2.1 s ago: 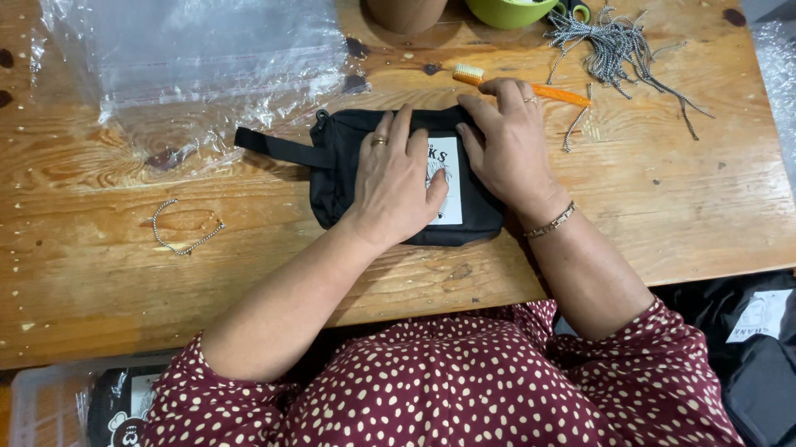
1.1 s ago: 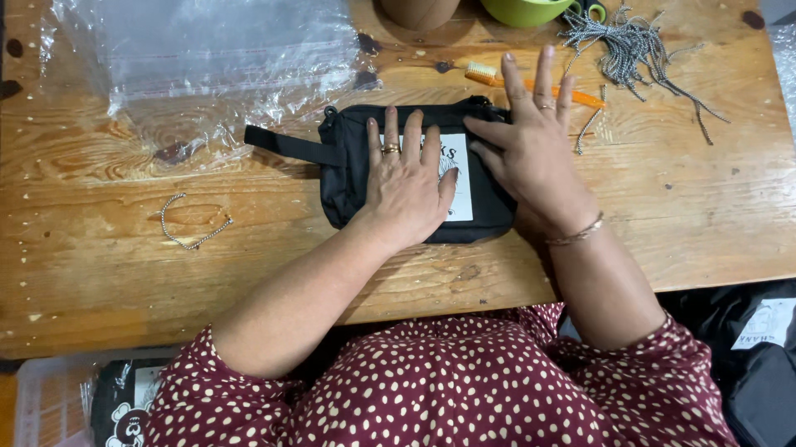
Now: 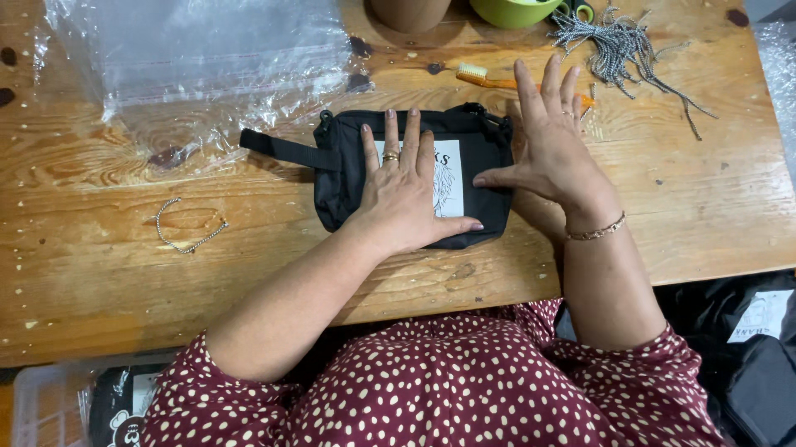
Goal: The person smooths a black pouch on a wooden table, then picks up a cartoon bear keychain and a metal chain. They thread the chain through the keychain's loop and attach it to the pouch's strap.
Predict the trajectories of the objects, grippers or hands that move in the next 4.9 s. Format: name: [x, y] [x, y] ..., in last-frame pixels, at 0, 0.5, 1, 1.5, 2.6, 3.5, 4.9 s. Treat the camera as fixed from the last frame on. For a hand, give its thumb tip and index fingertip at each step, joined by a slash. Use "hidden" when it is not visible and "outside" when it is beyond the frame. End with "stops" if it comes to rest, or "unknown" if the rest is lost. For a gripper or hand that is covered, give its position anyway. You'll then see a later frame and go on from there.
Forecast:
black pouch with white picture patch: [413, 176] [414, 175] [413, 175] [415, 170] [438, 175] [444, 174] [439, 187]
left hand: [483, 224]/[427, 129] [482, 219]/[424, 129] [483, 219]/[425, 128] [466, 209]/[424, 131] [452, 203]/[411, 106] [449, 201]/[414, 111] [428, 161]/[396, 101]
right hand: [475, 185]/[522, 63] [484, 133]/[505, 88] [495, 132]/[503, 100] [452, 159]/[445, 146] [434, 163]/[453, 121] [423, 175]/[453, 123] [508, 140]/[509, 117]

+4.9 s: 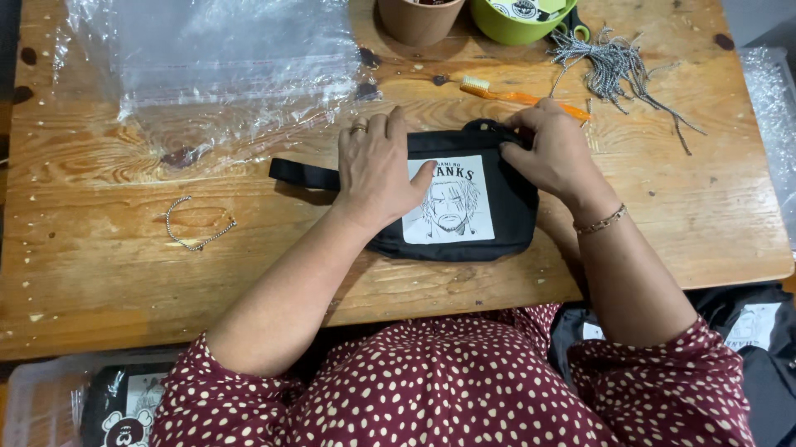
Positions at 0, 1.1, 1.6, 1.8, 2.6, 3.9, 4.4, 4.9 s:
black pouch with white picture patch: [440, 192] [468, 138] [462, 165] [461, 168] [453, 175] [451, 169] [488, 168] [449, 193]
left hand: [430, 167]/[401, 109] [399, 123]/[399, 127] [382, 196]/[411, 158] [448, 162]/[446, 134] [430, 197]/[424, 156] [457, 192]/[422, 140] [423, 213]/[455, 133] [399, 152]/[404, 134]
right hand: [507, 149]/[508, 127] [538, 179]/[541, 164] [507, 249]/[497, 213] [473, 202]/[473, 166] [428, 177]/[421, 142] [499, 224]/[477, 184] [549, 137]/[540, 132] [504, 132]/[507, 106]

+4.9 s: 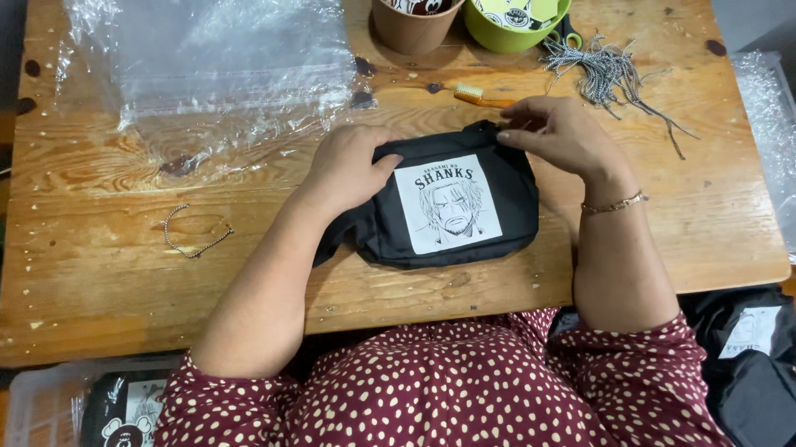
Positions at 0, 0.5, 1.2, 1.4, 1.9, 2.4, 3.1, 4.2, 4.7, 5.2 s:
black pouch with white picture patch: [445, 200] [422, 204] stops
left hand: [396, 161]/[401, 142] [367, 165]/[369, 159] [474, 137]/[473, 117] [465, 130]/[472, 113] [461, 136]/[460, 99] [461, 130]/[460, 104] [459, 131]/[455, 93] [425, 19]/[420, 5] [426, 5]/outside [422, 3]/outside
right hand: [499, 140]/[502, 115] [485, 159]/[487, 134] [475, 147]/[473, 112] [476, 146]/[475, 111] [474, 131]/[473, 112] [477, 129]/[474, 112] [466, 139]/[472, 134] [468, 12]/outside outside outside

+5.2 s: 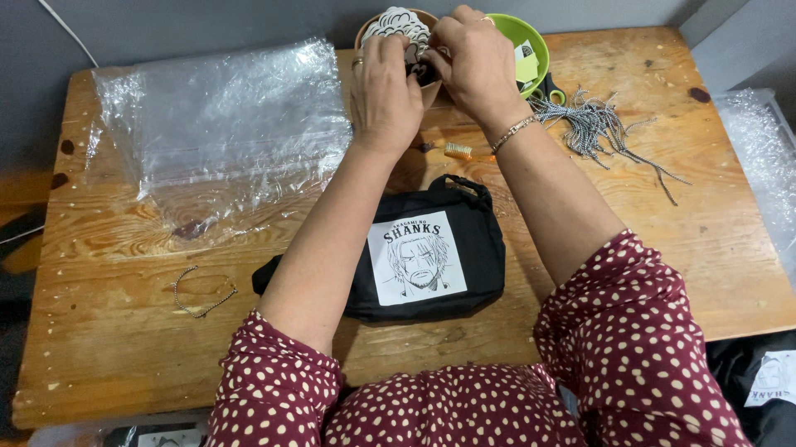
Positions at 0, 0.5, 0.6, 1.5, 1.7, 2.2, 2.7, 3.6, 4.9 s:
cartoon bear keychain tag: [419, 60] [416, 55] [415, 61] [438, 217] [435, 223] [433, 225] [436, 228] [440, 228] [446, 212]
short silver chain: [563, 185] [563, 185] [563, 185] [563, 185] [563, 185] [549, 189] [536, 193] [475, 202] [451, 201]
left hand: [408, 76]/[407, 44] [408, 59]/[406, 32] [417, 62]/[408, 40] [449, 186]/[445, 184] [441, 195]/[440, 193] [439, 205]/[438, 204] [444, 202]/[436, 208] [441, 202]/[444, 198] [442, 200]/[447, 187]
right hand: [427, 53]/[439, 45] [432, 37]/[431, 36] [439, 40]/[437, 43] [449, 206]/[452, 196] [443, 211]/[443, 202] [508, 187]/[503, 173] [549, 193]/[558, 193] [475, 205]/[464, 203] [459, 204]/[458, 198]

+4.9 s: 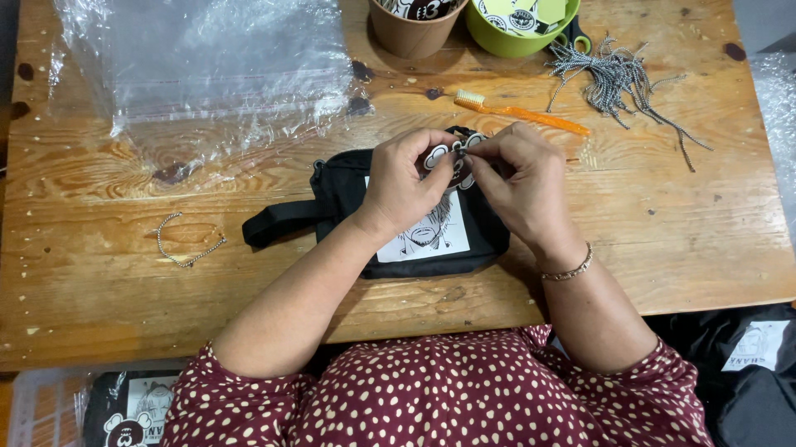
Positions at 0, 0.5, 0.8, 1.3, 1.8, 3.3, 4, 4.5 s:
cartoon bear keychain tag: [455, 165] [457, 168] [459, 169] [462, 172] [463, 174] stops
short silver chain: [463, 151] [464, 153] [466, 154] [468, 156] [469, 157] [470, 173] [471, 164] [473, 173]
left hand: [452, 152]/[459, 138] [455, 155]/[463, 145] [459, 158]/[466, 149] [463, 162]/[475, 153] [461, 158]/[474, 153] [464, 163]/[466, 150] [467, 165]/[474, 151] [465, 164]/[474, 149]
right hand: [469, 157]/[469, 151] [472, 156]/[475, 157] [473, 157]/[477, 160] [474, 157]/[482, 162] [476, 159]/[483, 163] [473, 156]/[480, 159] stops

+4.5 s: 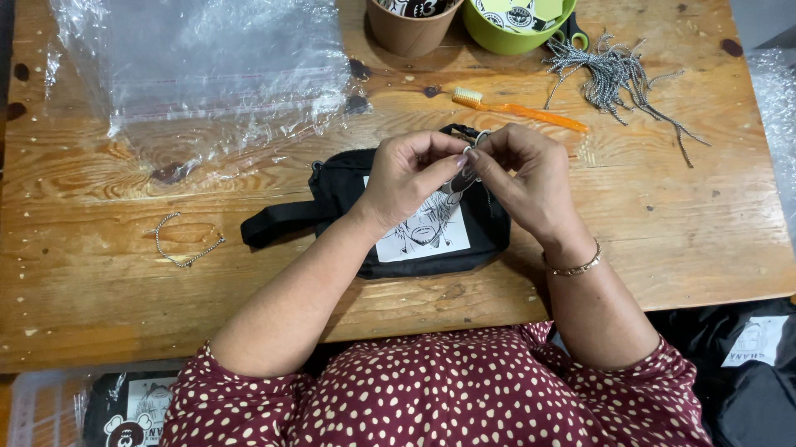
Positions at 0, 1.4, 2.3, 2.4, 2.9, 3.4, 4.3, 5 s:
cartoon bear keychain tag: [464, 176] [472, 185] [468, 186] [470, 183] [472, 161] [466, 161] [464, 175] [466, 178]
short silver chain: [471, 170] [469, 154] [458, 155] [460, 153] [467, 144] stops
left hand: [464, 161]/[472, 147] [466, 149]/[468, 149] [466, 153]/[471, 155] [466, 151]/[470, 153] [461, 153]/[467, 142] [448, 140]/[458, 136] [452, 139]/[465, 140] [459, 146]/[469, 142]
right hand: [472, 154]/[477, 155] [470, 156]/[480, 143] [461, 157]/[464, 143] [466, 153]/[470, 138] [485, 139]/[480, 132] [477, 143]/[470, 136] [465, 146]/[464, 142] [475, 147]/[468, 139]

